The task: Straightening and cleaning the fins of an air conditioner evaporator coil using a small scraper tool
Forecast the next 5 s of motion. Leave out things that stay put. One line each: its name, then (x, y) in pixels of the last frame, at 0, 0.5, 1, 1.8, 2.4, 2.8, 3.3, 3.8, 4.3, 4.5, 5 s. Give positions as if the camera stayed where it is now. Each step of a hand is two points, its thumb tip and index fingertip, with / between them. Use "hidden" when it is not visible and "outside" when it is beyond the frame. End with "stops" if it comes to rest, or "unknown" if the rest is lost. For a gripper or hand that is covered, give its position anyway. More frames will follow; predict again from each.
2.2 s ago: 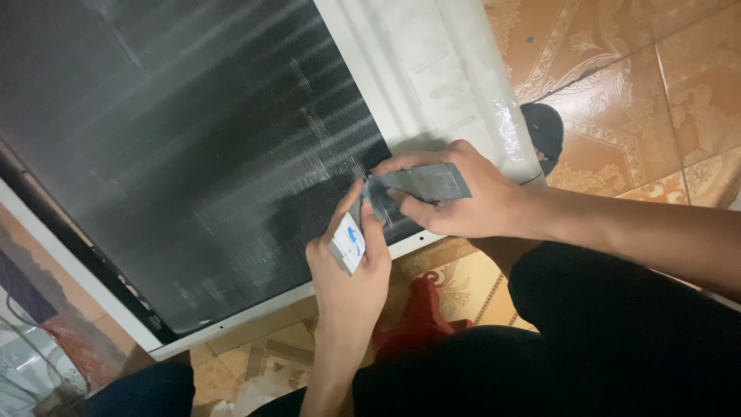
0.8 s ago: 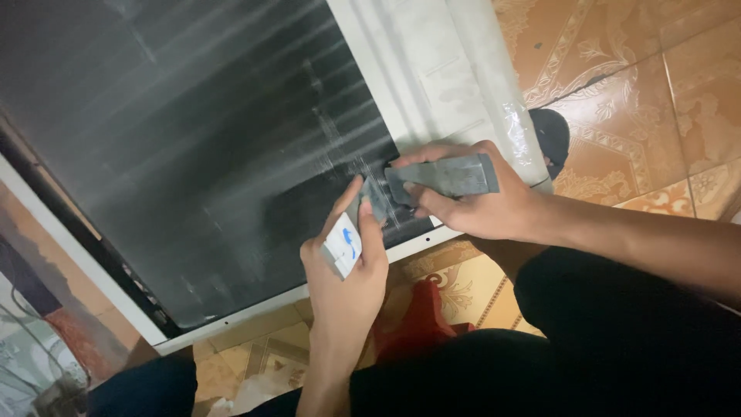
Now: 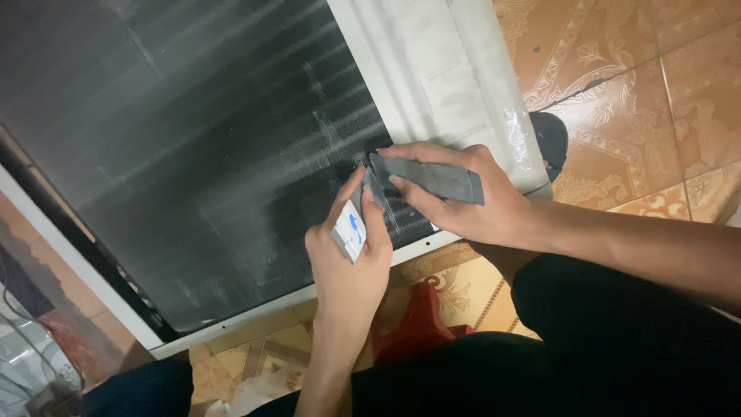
gray metal scraper with white and blue label: (354, 218) (354, 218) (353, 216) (358, 213) (368, 219) (367, 223) (382, 250) (335, 241) (341, 221) (351, 215) (356, 225)
plain gray metal scraper: (430, 178) (418, 182) (426, 173) (438, 168) (435, 168) (434, 169) (436, 168) (439, 164) (436, 170) (434, 171) (424, 178)
left hand: (371, 200)/(366, 173) (370, 202)/(368, 177) (368, 200)/(374, 174) (368, 196)/(371, 173) (380, 201)/(380, 176) (382, 213)/(379, 188) (394, 239)/(385, 210) (351, 221)/(346, 184) (355, 200)/(351, 168) (362, 194)/(359, 165) (370, 204)/(373, 178)
right hand: (403, 190)/(385, 156) (403, 190)/(381, 164) (404, 192)/(386, 176) (418, 190)/(397, 169) (410, 183)/(392, 164) (416, 187)/(391, 163) (417, 189)/(392, 165) (413, 186)/(395, 161) (408, 187)/(393, 163) (405, 185)/(389, 160) (400, 180)/(377, 156)

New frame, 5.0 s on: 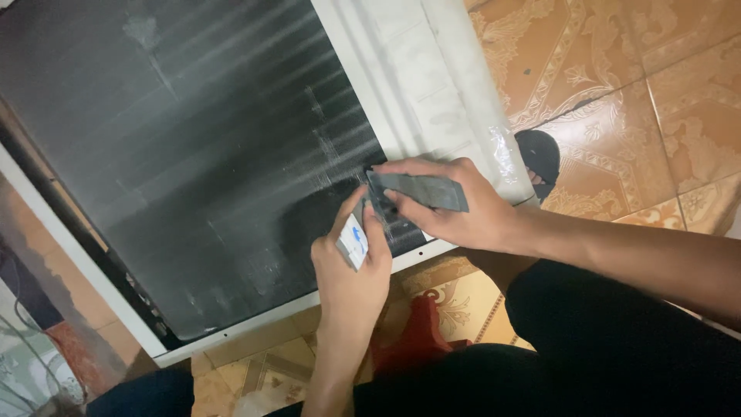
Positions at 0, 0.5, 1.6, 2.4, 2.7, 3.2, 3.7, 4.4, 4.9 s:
right hand: (396, 191)/(375, 169) (397, 202)/(379, 190) (409, 192)/(388, 171) (397, 192)/(377, 171) (397, 199)/(377, 178) (401, 204)/(385, 189) (410, 199)/(393, 178) (410, 209)/(387, 185) (413, 206)/(390, 181)

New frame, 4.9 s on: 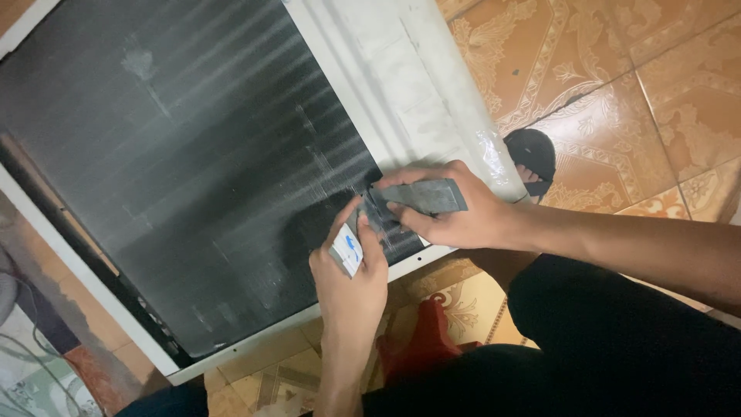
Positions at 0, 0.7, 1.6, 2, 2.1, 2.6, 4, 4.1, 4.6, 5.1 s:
gray metal scraper with white and blue label: (350, 240) (365, 249) (360, 246) (363, 250) (355, 251) (351, 243) (350, 242) (350, 242) (352, 238) (356, 244)
right hand: (406, 216)/(382, 193) (404, 213)/(383, 193) (420, 227)/(391, 209) (411, 215)/(390, 194) (412, 215)/(389, 190) (405, 222)/(378, 182) (406, 221)/(377, 201) (406, 223)/(375, 200) (401, 210)/(381, 188) (408, 217)/(381, 191)

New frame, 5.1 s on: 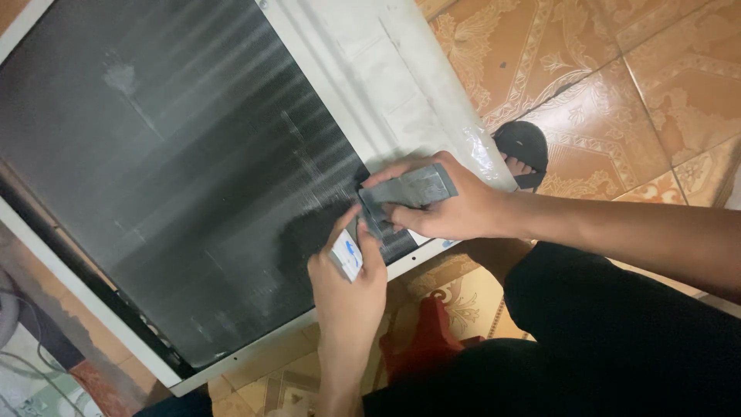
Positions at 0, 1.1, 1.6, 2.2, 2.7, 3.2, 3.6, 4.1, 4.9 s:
gray metal scraper with white and blue label: (350, 246) (366, 262) (368, 260) (348, 266) (344, 246) (343, 238) stops
plain gray metal scraper: (406, 191) (410, 213) (420, 221) (428, 192) (414, 202) (408, 204) (402, 206) (399, 206) (404, 197)
left hand: (366, 236)/(366, 213) (382, 245)/(374, 222) (381, 244)/(374, 223) (363, 246)/(354, 219) (359, 227)/(349, 204) (358, 224)/(355, 202) stops
right hand: (401, 215)/(372, 191) (405, 226)/(376, 205) (411, 238)/(384, 217) (409, 214)/(387, 177) (403, 224)/(374, 182) (401, 226)/(368, 182) (397, 222)/(366, 185) (401, 221)/(371, 198) (403, 223)/(370, 204)

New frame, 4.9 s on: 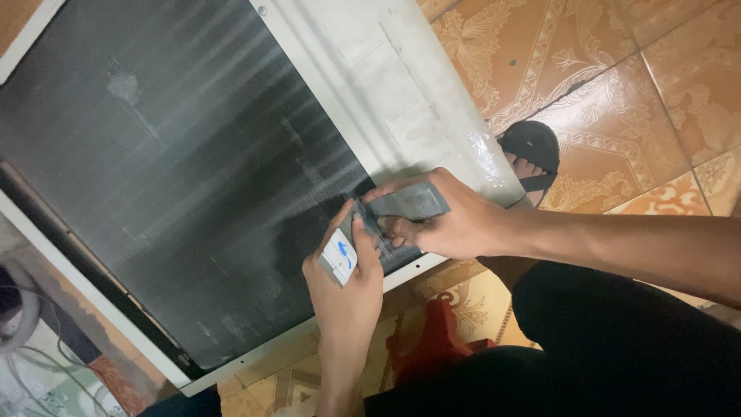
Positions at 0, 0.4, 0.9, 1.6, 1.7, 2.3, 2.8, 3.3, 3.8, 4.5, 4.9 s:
gray metal scraper with white and blue label: (344, 244) (344, 244) (343, 245) (339, 240) (341, 245) (342, 265) (340, 256) (343, 244) stops
left hand: (362, 230)/(357, 209) (361, 230)/(360, 209) (361, 233)/(357, 210) (359, 229)/(356, 206) (362, 232)/(357, 209) (361, 246)/(353, 221) (359, 236)/(353, 214) (359, 227)/(360, 208) (362, 235)/(362, 213) stops
right hand: (403, 229)/(371, 210) (409, 219)/(380, 190) (407, 223)/(378, 199) (405, 221)/(378, 198) (406, 223)/(378, 197) (403, 223)/(379, 198) (403, 223)/(377, 198) (397, 225)/(375, 206) (402, 222)/(375, 200) (396, 226)/(371, 193) (397, 225)/(375, 207)

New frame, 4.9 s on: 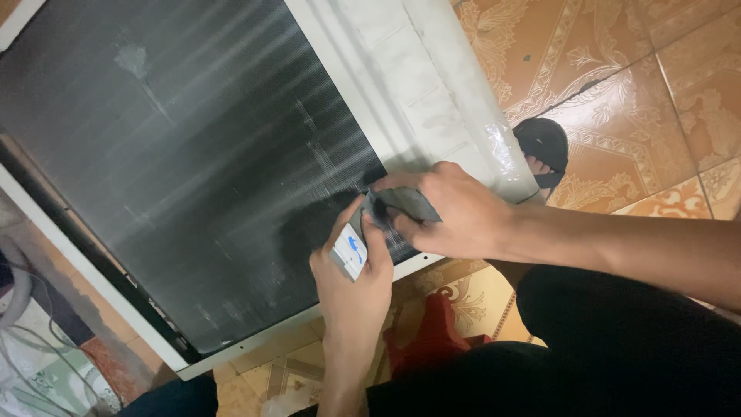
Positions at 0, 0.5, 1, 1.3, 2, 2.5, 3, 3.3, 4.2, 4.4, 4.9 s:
gray metal scraper with white and blue label: (353, 240) (359, 246) (354, 245) (357, 245) (368, 253) (365, 250) (367, 249) (350, 253) (350, 240) stops
plain gray metal scraper: (408, 203) (417, 195) (416, 200) (428, 193) (428, 208) (419, 223) (439, 214) (437, 192) (419, 200) (418, 199) (402, 197)
left hand: (370, 227)/(369, 204) (378, 231)/(374, 208) (377, 230)/(374, 209) (377, 230)/(373, 210) (384, 241)/(379, 216) (382, 237)/(376, 215) (383, 237)/(378, 216) (368, 235)/(360, 208) (364, 219)/(365, 198) (369, 225)/(370, 202) (366, 224)/(373, 202)
right hand: (406, 218)/(384, 197) (412, 218)/(383, 201) (413, 223)/(380, 206) (421, 214)/(389, 191) (418, 225)/(394, 203) (417, 235)/(388, 212) (429, 233)/(399, 215) (417, 209)/(394, 179) (398, 205)/(373, 186) (397, 205)/(372, 183) (396, 208)/(380, 206)

